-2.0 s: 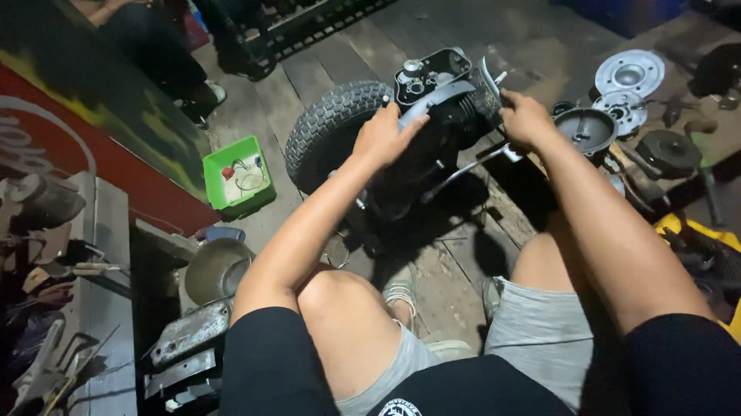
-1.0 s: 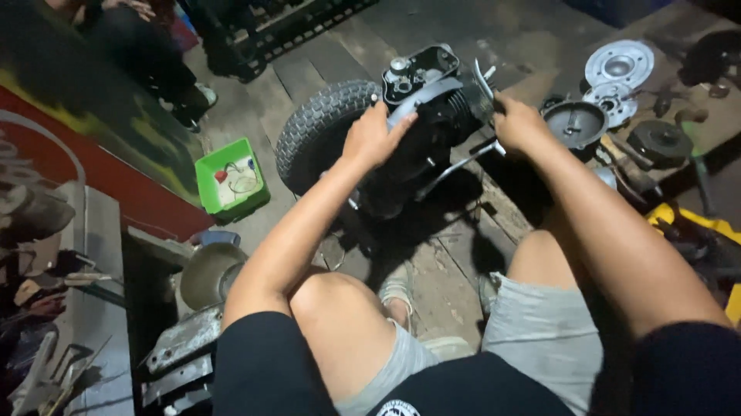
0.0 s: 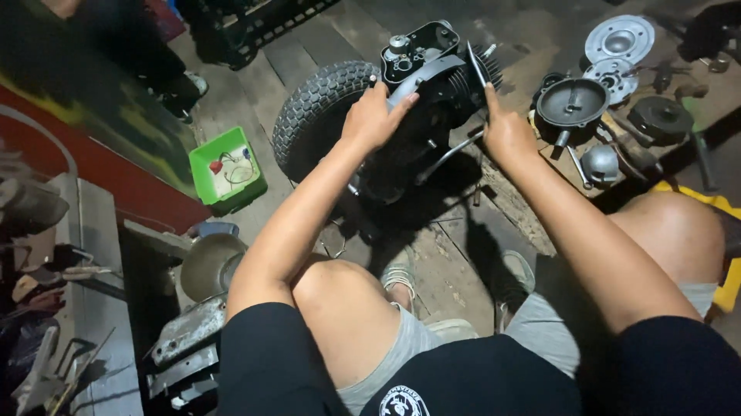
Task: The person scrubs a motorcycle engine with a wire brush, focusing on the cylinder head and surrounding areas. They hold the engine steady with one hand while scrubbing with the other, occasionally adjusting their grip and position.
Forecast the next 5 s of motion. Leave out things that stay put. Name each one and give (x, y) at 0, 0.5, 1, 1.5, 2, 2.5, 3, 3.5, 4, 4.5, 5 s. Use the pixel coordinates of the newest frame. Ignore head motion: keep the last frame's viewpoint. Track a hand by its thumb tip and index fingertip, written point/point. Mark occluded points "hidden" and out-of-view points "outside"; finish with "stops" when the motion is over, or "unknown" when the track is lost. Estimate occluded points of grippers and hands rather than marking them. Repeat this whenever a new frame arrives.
wire brush: (482, 76) (487, 93) (493, 113) (498, 100) (520, 73) (498, 67) (505, 70) (495, 85) (495, 78) (490, 71) (495, 76)
left hand: (414, 96)/(389, 100) (412, 96)/(386, 101) (418, 92)/(387, 102) (427, 85)/(394, 100) (421, 80)/(389, 95) (421, 87)/(390, 97) (419, 86)/(390, 98) (420, 86)/(391, 97) (421, 86)/(389, 95) (418, 75)/(383, 72) (483, 52)/(473, 35)
right hand: (487, 128)/(488, 89) (485, 139)/(494, 106) (493, 161)/(503, 129) (496, 134)/(501, 144) (546, 93)/(546, 88) (517, 107)/(511, 75) (518, 94)/(535, 76) (507, 94)/(515, 127) (507, 94)/(523, 127) (500, 79)/(516, 119) (504, 90)/(520, 128)

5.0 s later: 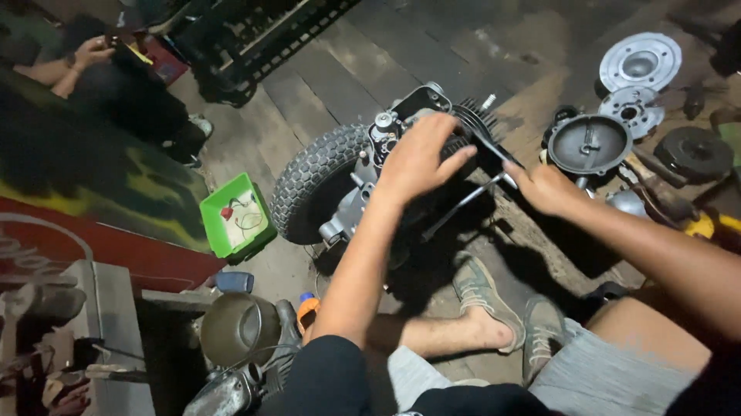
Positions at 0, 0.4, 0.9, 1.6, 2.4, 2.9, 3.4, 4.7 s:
wire brush: (492, 147) (485, 135) (493, 143) (490, 139) (494, 134) (495, 140) (495, 145) (480, 122)
left hand: (472, 151)/(459, 129) (466, 135)/(466, 126) (441, 119)/(447, 118) (446, 119)/(453, 128) (448, 126)/(449, 142) (443, 121)/(444, 137) (433, 120)/(437, 133) (331, 126)/(360, 110)
right hand: (503, 167)/(526, 197) (488, 145)/(512, 174) (499, 160)/(529, 185) (501, 155)/(527, 185) (495, 143)/(523, 174) (499, 156)/(526, 172) (507, 157)/(509, 193) (501, 112)/(510, 118)

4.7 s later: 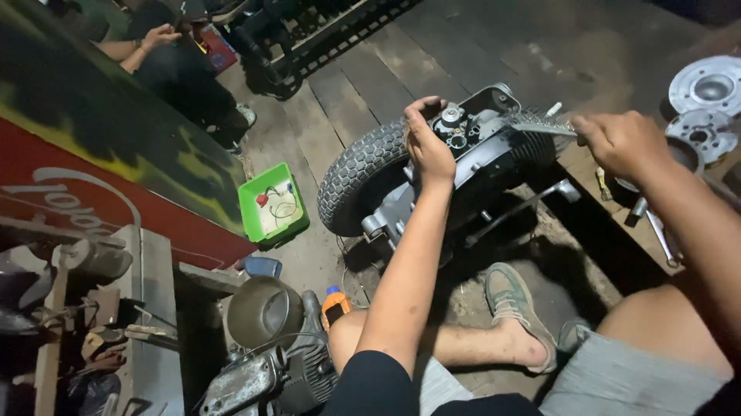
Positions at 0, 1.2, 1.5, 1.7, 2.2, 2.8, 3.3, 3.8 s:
wire brush: (548, 128) (517, 110) (495, 114) (484, 126) (503, 113) (478, 139) (494, 124) (517, 109)
left hand: (407, 114)/(436, 101) (475, 180)/(435, 174) (491, 189)/(439, 172) (487, 186)/(439, 172) (482, 184)/(435, 174) (482, 187)/(433, 177) (474, 187)/(431, 177) (469, 187)/(427, 176)
right hand: (575, 119)/(580, 127) (560, 83)/(569, 105) (536, 83)/(543, 90) (523, 95)/(527, 99) (547, 86)/(552, 96) (510, 107)/(516, 105) (530, 98)/(542, 100) (547, 91)/(557, 91)

